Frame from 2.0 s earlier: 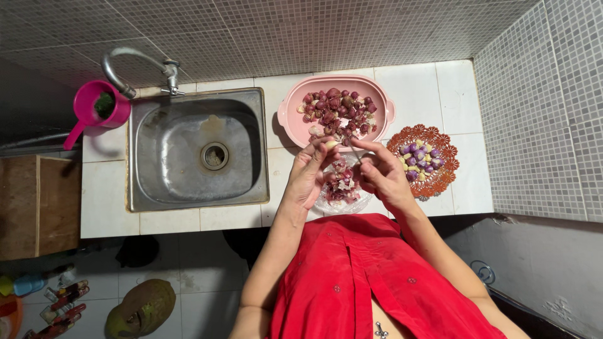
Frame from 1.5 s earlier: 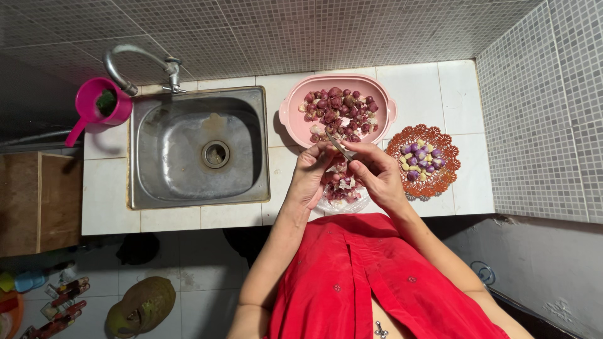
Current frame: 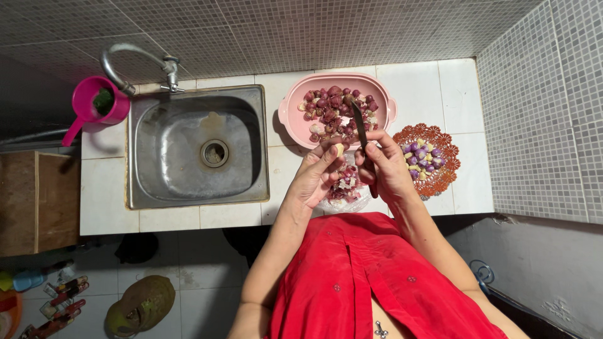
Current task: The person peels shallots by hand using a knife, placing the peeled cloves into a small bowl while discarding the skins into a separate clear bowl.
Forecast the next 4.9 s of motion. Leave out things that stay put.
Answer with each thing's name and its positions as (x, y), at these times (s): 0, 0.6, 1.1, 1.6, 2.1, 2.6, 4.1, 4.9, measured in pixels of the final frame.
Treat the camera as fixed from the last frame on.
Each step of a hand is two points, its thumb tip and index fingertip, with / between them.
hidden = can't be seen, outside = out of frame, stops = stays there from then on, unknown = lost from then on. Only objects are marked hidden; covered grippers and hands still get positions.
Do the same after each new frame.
small kitchen knife: (364, 147) (359, 182) (358, 175) (337, 152) (345, 157) (348, 155) (361, 188) (346, 158)
garlic clove: (339, 149) (330, 143) (327, 141) (329, 142) (330, 142) (331, 143) (327, 139) (334, 146)
left hand: (334, 149)/(338, 141) (325, 147)/(326, 134) (322, 146)/(322, 133) (324, 148)/(322, 135) (321, 143)/(329, 132) (329, 146)/(332, 137) (325, 146)/(327, 131) (334, 152)/(335, 140)
right hand: (370, 144)/(362, 141) (351, 180)/(345, 174) (355, 172)/(350, 162) (346, 161)/(338, 140) (351, 156)/(339, 144) (352, 154)/(342, 142) (356, 183)/(353, 173) (351, 161)/(343, 144)

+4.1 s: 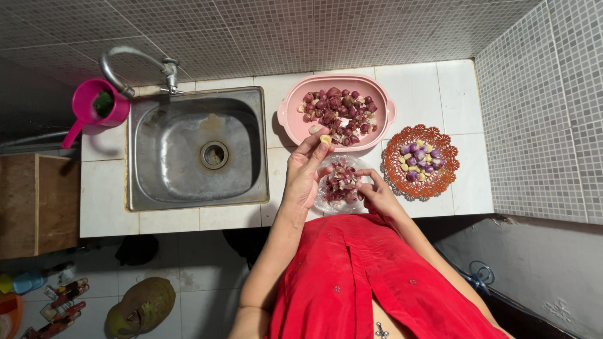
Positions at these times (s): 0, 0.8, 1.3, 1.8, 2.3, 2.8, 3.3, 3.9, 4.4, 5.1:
small kitchen knife: (361, 187) (345, 158) (350, 156) (349, 158) (353, 156) (357, 174) (362, 187) (356, 170) (349, 166) (350, 161)
garlic clove: (326, 139) (333, 146) (333, 144) (329, 143) (332, 145) (326, 143) (326, 143) (324, 141) (333, 145) (335, 149)
left hand: (325, 146)/(326, 132) (333, 152)/(334, 141) (330, 149)/(332, 135) (330, 148)/(331, 134) (328, 147)/(337, 134) (322, 147)/(328, 132) (322, 148)/(327, 132) (320, 146)/(324, 132) (332, 152)/(331, 135) (333, 155)/(334, 139)
right hand: (356, 182)/(353, 173) (351, 161)/(342, 144) (355, 157)/(345, 143) (354, 160)/(344, 147) (359, 155)/(349, 142) (357, 169)/(349, 159) (357, 187)/(353, 184) (362, 173)/(356, 168) (354, 171)/(346, 146) (357, 166)/(345, 148)

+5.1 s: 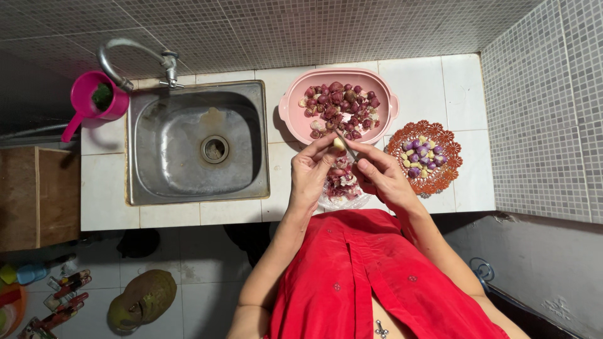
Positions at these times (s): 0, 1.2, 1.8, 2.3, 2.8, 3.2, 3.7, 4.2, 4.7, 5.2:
small kitchen knife: (353, 156) (350, 157) (355, 160) (351, 157) (358, 159) (365, 167) (363, 181) (367, 174) (365, 153) (421, 161)
garlic clove: (338, 144) (336, 142) (337, 142) (334, 141) (337, 143) (319, 142) (313, 142) (316, 144) (341, 153) (400, 153)
left hand: (336, 150)/(337, 134) (334, 150)/(334, 132) (333, 147)/(336, 133) (329, 148)/(333, 136) (332, 147)/(339, 133) (315, 146)/(319, 133) (310, 146)/(312, 133) (313, 149)/(315, 137) (338, 159)/(340, 144) (366, 161)/(370, 148)
right hand: (360, 162)/(348, 143) (355, 163)/(346, 143) (361, 156)/(346, 143) (355, 160)/(345, 143) (367, 154)/(350, 140) (368, 168)/(356, 162) (363, 178)/(355, 167) (351, 170)/(347, 168) (345, 154)/(345, 150) (404, 156)/(404, 156)

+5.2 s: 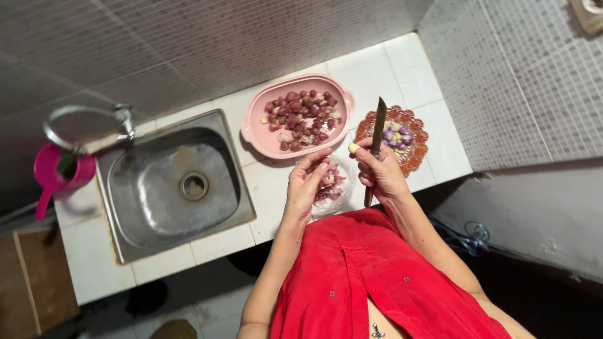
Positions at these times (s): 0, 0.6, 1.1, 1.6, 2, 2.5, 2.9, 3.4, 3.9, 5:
small kitchen knife: (375, 151) (430, 143) (423, 133) (413, 136) (402, 136) (330, 172) (309, 170) (304, 127) (294, 135) (315, 142)
garlic clove: (353, 148) (412, 131) (405, 134) hidden hidden hidden hidden hidden hidden hidden
left hand: (326, 164)/(327, 151) (360, 163)/(363, 153) (356, 163)/(359, 154) (349, 162)/(352, 153) (344, 163)/(348, 154) (306, 169)/(309, 158) (273, 178)/(275, 172) (260, 184)/(261, 178) (259, 182)/(260, 176) (295, 155)/(290, 146)
right hand: (358, 150)/(359, 150) (416, 134)/(416, 133) (405, 134)/(411, 133) (401, 136)/(407, 135) (391, 135)/(394, 129) (320, 178)/(321, 175) (297, 176)/(299, 173) (296, 133)/(292, 129) (298, 140)/(290, 131) (299, 150)/(300, 148)

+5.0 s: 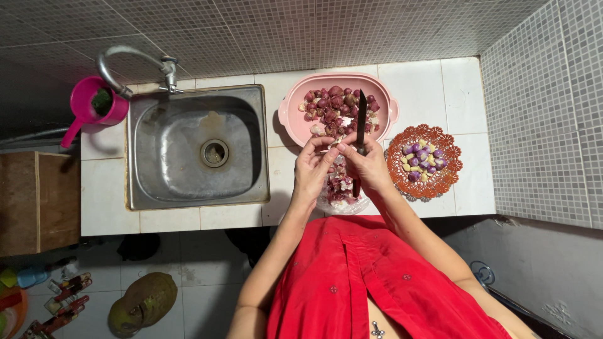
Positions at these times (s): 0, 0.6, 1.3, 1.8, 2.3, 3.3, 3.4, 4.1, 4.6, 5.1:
small kitchen knife: (360, 143) (337, 151) (341, 153) (344, 151) (348, 143) (364, 148) (366, 147) (358, 184) (364, 158) (345, 156)
garlic clove: (337, 142) (322, 145) (327, 148) (335, 149) (344, 145) (341, 144) (339, 145) (330, 147) stops
left hand: (336, 150)/(332, 140) (324, 146)/(325, 140) (328, 149)/(329, 145) (338, 148)/(336, 147) (343, 146)/(343, 138) (332, 145)/(346, 136) (329, 145)/(343, 136) (321, 149)/(330, 142) (321, 144)/(328, 140) (326, 148)/(333, 146)
right hand: (342, 146)/(343, 145) (340, 156)/(334, 135) (341, 157)/(339, 140) (345, 157)/(345, 145) (355, 149)/(353, 148) (370, 138)/(363, 140) (372, 137)/(367, 139) (354, 185)/(348, 181) (369, 161)/(362, 144) (348, 162)/(343, 142)

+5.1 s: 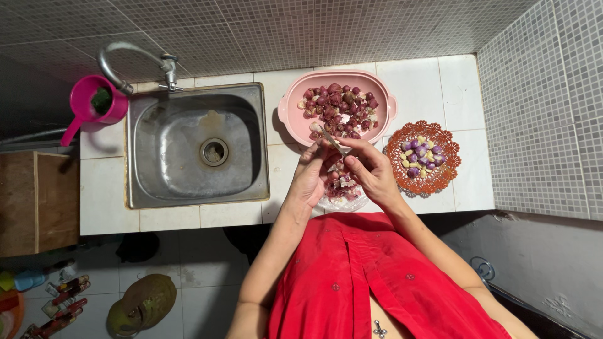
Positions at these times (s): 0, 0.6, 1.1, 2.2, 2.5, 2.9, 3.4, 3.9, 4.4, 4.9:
small kitchen knife: (343, 153) (345, 149) (350, 151) (372, 143) (357, 153) (360, 180) (356, 156) (343, 154) (350, 157) (348, 158)
garlic clove: (330, 143) (337, 147) (340, 148) (342, 151) (336, 146) stops
left hand: (324, 145)/(331, 143) (332, 148)/(337, 144) (332, 148)/(339, 140) (340, 154)/(343, 138) (333, 150)/(335, 136) (329, 149)/(328, 133) (328, 148)/(325, 134) (329, 148)/(328, 135) stops
right hand: (346, 159)/(341, 139) (351, 158)/(347, 147) (355, 152)/(350, 147) (379, 134)/(373, 135) (360, 154)/(353, 148) (353, 178)/(349, 175) (359, 156)/(353, 149) (349, 154)/(339, 142) stops

